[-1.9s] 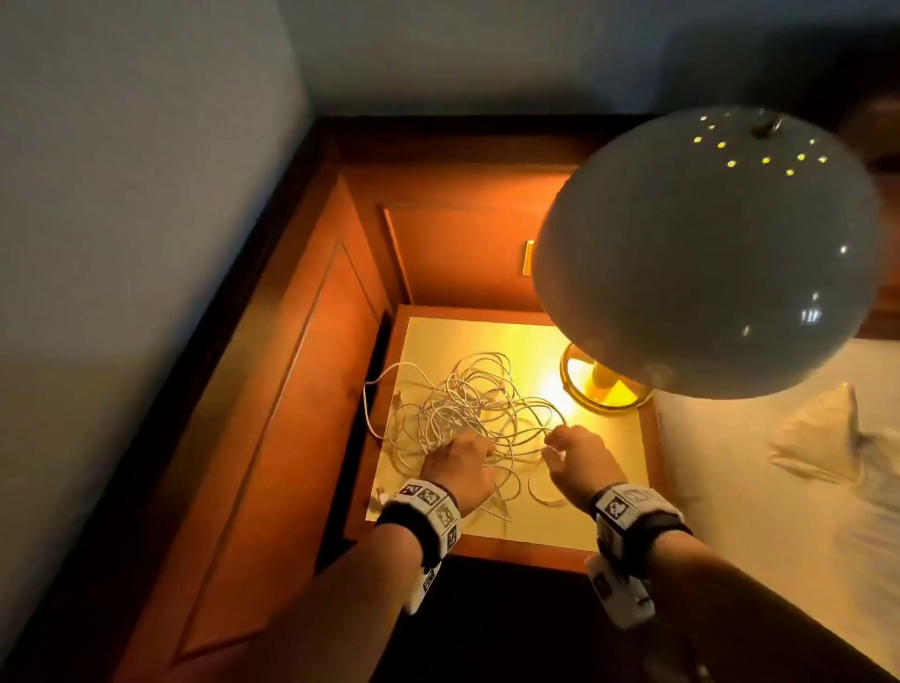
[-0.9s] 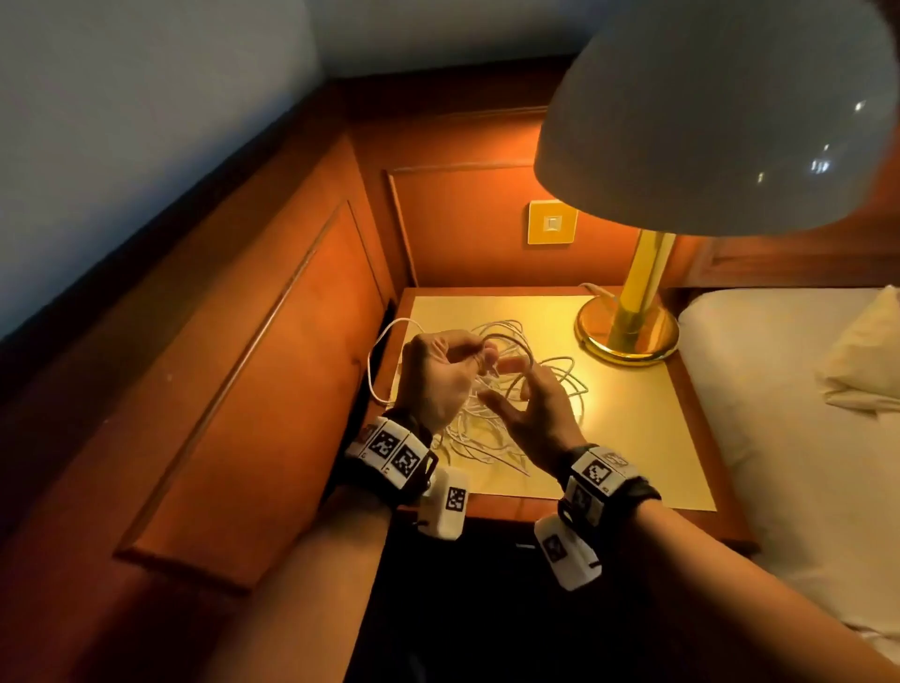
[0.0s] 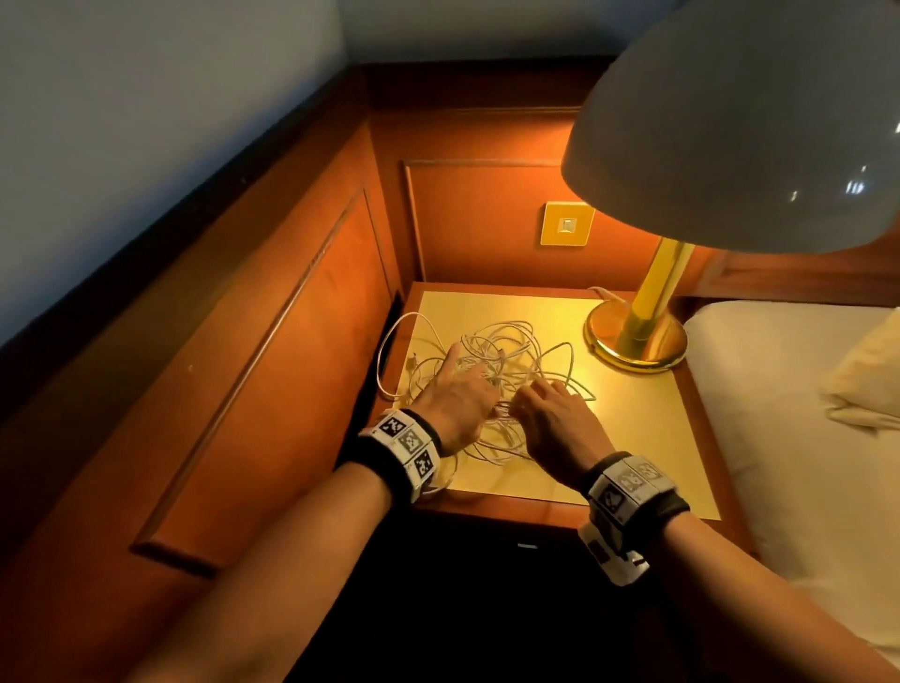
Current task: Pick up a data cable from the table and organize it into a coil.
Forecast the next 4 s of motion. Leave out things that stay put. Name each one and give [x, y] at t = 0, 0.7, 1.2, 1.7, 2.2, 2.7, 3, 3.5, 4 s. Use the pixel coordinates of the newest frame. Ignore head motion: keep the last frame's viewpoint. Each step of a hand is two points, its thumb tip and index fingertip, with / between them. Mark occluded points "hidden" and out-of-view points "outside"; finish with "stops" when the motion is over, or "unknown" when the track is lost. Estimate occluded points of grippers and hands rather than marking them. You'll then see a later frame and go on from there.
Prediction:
white data cable: [503, 387] [488, 322] [502, 332] [408, 278] [492, 337] [495, 351] [501, 345] [376, 304] [534, 406]
left hand: [485, 409]/[491, 407] [480, 361]/[476, 375] [511, 335]/[511, 351] [431, 297]/[425, 317] [483, 337]/[490, 344] [474, 346]/[460, 348] [522, 350]/[523, 374] [399, 303]/[416, 326] [548, 408]/[542, 397]
right hand: [516, 412]/[514, 405] [544, 384]/[534, 381] [523, 391]/[523, 394] [549, 368]/[550, 369] [535, 386]/[536, 387] [536, 375]/[538, 375] [517, 394]/[520, 388] [560, 399]/[564, 402] [544, 422]/[543, 423]

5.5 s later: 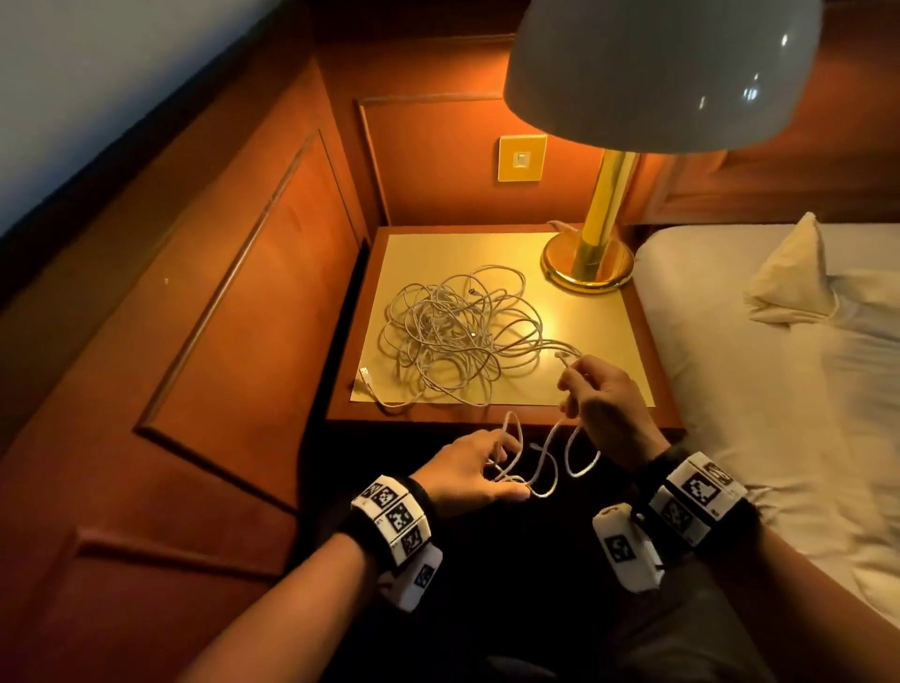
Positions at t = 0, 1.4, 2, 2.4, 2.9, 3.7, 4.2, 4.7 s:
white data cable: [541, 462] [499, 417] [526, 388] [513, 420] [500, 407] [508, 392] [508, 388] [517, 390]
left hand: [528, 493]/[523, 455] [504, 363]/[537, 380] [520, 373]/[539, 413] [525, 380]/[556, 397] [510, 398]/[509, 418] [513, 357]/[542, 365] [514, 371]/[525, 410] [520, 350]/[547, 360]
right hand: [568, 368]/[558, 388] [502, 452]/[494, 460] [533, 389]/[533, 381] [512, 399]/[502, 399] [503, 421]/[512, 431] [504, 429]/[498, 444] [527, 390]/[527, 378] [529, 401]/[513, 404]

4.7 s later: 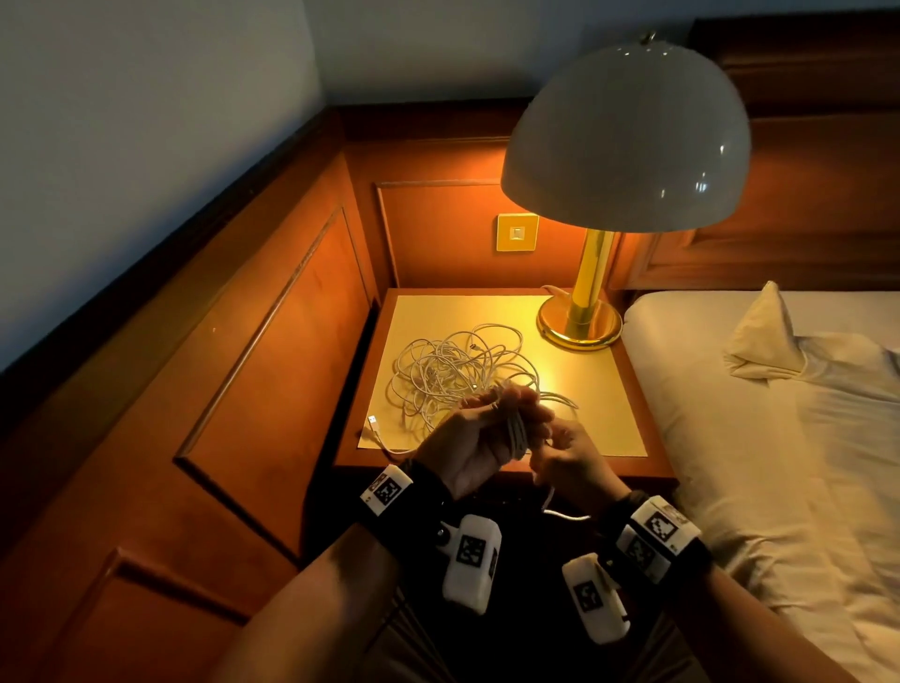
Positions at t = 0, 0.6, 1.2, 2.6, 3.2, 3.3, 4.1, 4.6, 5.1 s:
white data cable: [516, 431] [508, 425] [516, 428] [502, 385] [513, 433] [510, 438] [510, 454] [492, 424] [501, 426]
left hand: [518, 393]/[542, 403] [512, 408]/[521, 444] [513, 385]/[546, 400] [511, 393]/[518, 400] [507, 404]/[515, 430] [500, 400]/[494, 429] [504, 403]/[512, 438] [471, 386]/[473, 411] [482, 384]/[481, 413]
right hand: [527, 444]/[513, 446] [521, 423]/[525, 423] [535, 437]/[514, 425] [503, 458]/[494, 472] [507, 412]/[495, 400] [511, 409]/[490, 412] [516, 428]/[501, 423] [536, 399]/[529, 383] [533, 395]/[520, 383]

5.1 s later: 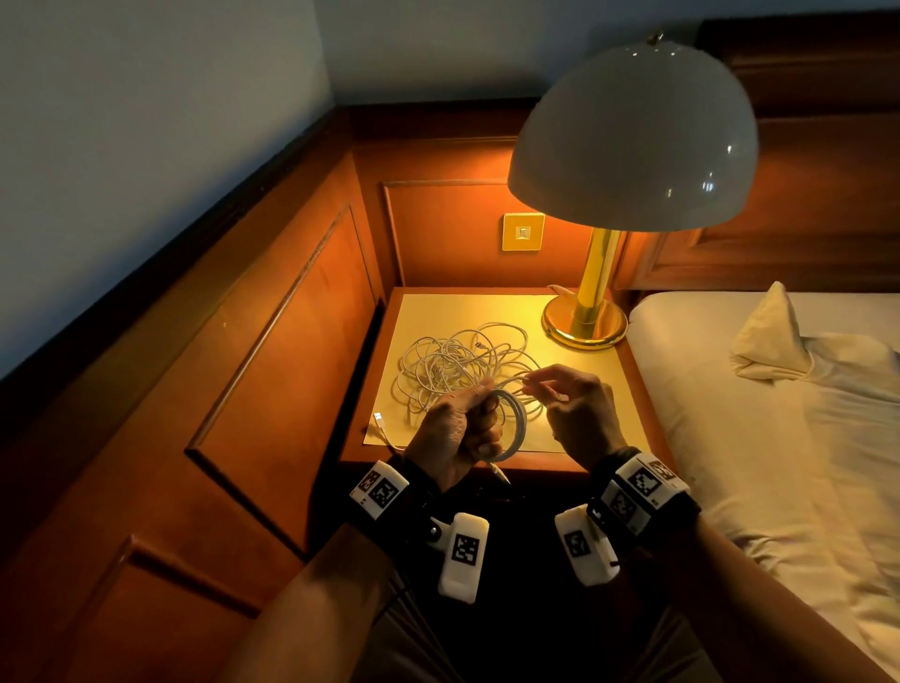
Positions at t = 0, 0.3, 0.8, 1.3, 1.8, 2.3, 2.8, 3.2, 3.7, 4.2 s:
white data cable: [506, 423] [512, 430] [511, 428] [505, 426] [482, 409] [518, 418] [516, 426] [511, 428] [492, 416] [498, 424]
left hand: [488, 381]/[487, 409] [492, 387]/[495, 416] [494, 384]/[498, 413] [492, 381]/[499, 412] [464, 366]/[470, 393] [505, 372]/[506, 403] [502, 375]/[517, 400] [503, 380]/[515, 409] [483, 370]/[491, 404] [477, 381]/[484, 410]
right hand: [538, 393]/[525, 380] [540, 411]/[531, 406] [527, 405]/[515, 413] [507, 418]/[529, 428] [529, 408]/[523, 392] [528, 394]/[516, 396] [517, 390]/[505, 402] [505, 421]/[515, 426] [504, 410]/[520, 440] [527, 414]/[505, 385]

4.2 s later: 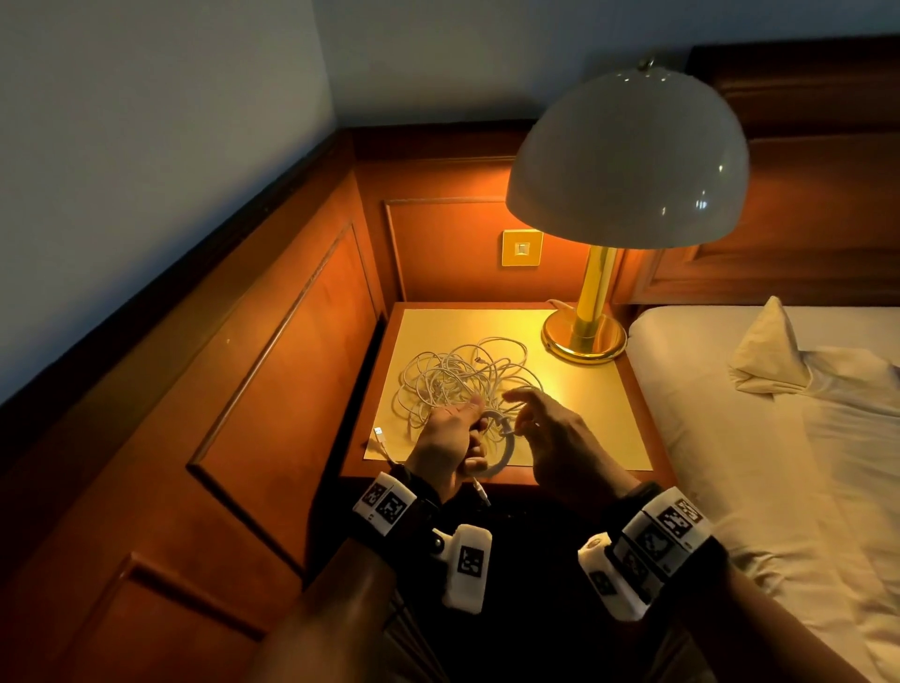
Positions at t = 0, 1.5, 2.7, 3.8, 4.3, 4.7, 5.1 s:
white data cable: [496, 439] [509, 430] [529, 403] [506, 398] [537, 406] [560, 418] [574, 433]
left hand: [476, 396]/[483, 425] [480, 399]/[485, 392] [494, 436]/[512, 429] [457, 393]/[476, 397] [501, 416]/[512, 433] [530, 448]/[534, 472] [535, 452]/[538, 476]
right hand: [525, 429]/[503, 400] [523, 412]/[526, 422] [554, 374]/[541, 405] [552, 417]/[552, 383] [570, 389]/[554, 410] [577, 392]/[561, 403] [587, 403]/[575, 410]

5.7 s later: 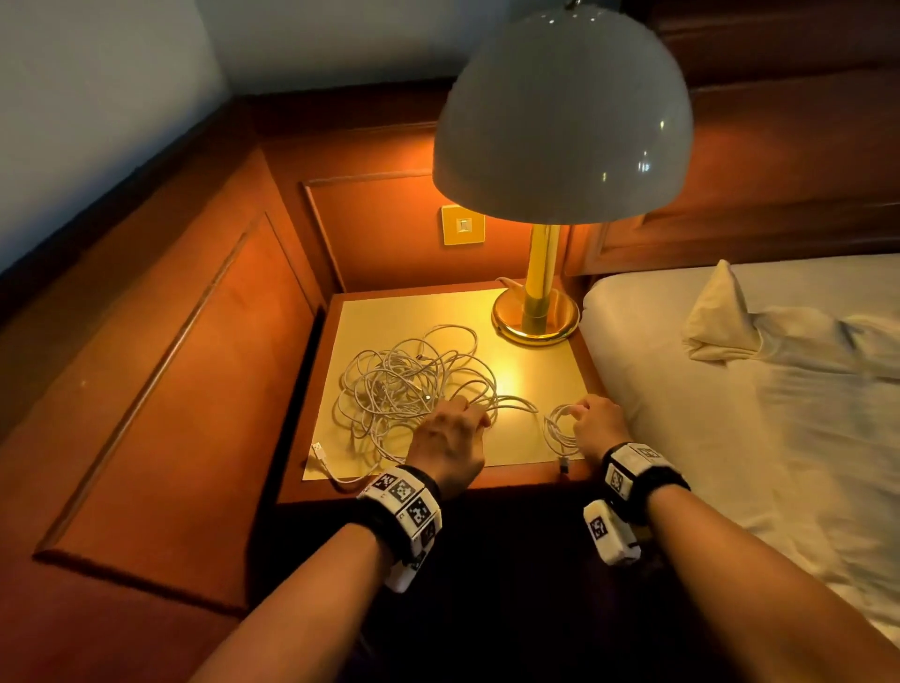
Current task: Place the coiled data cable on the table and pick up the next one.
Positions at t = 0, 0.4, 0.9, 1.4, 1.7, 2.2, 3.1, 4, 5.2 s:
white data cable: [485, 401] [485, 401] [486, 372] [420, 337] [399, 318] [424, 384] [400, 349] [351, 355] [402, 360]
left hand: [478, 426]/[485, 422] [495, 428]/[494, 412] [484, 376]/[485, 376] [403, 333]/[410, 343] [326, 329]/[327, 341] [409, 389]/[406, 393] [411, 374]/[400, 384] [334, 314]/[342, 317] [415, 385]/[411, 367]
right hand: [580, 414]/[573, 416] [573, 391]/[570, 400] [521, 405]/[510, 359] [425, 384]/[429, 379] [450, 389]/[446, 403] [434, 387]/[442, 390] [440, 386]/[433, 387] [432, 392]/[433, 393] [418, 344]/[403, 340]

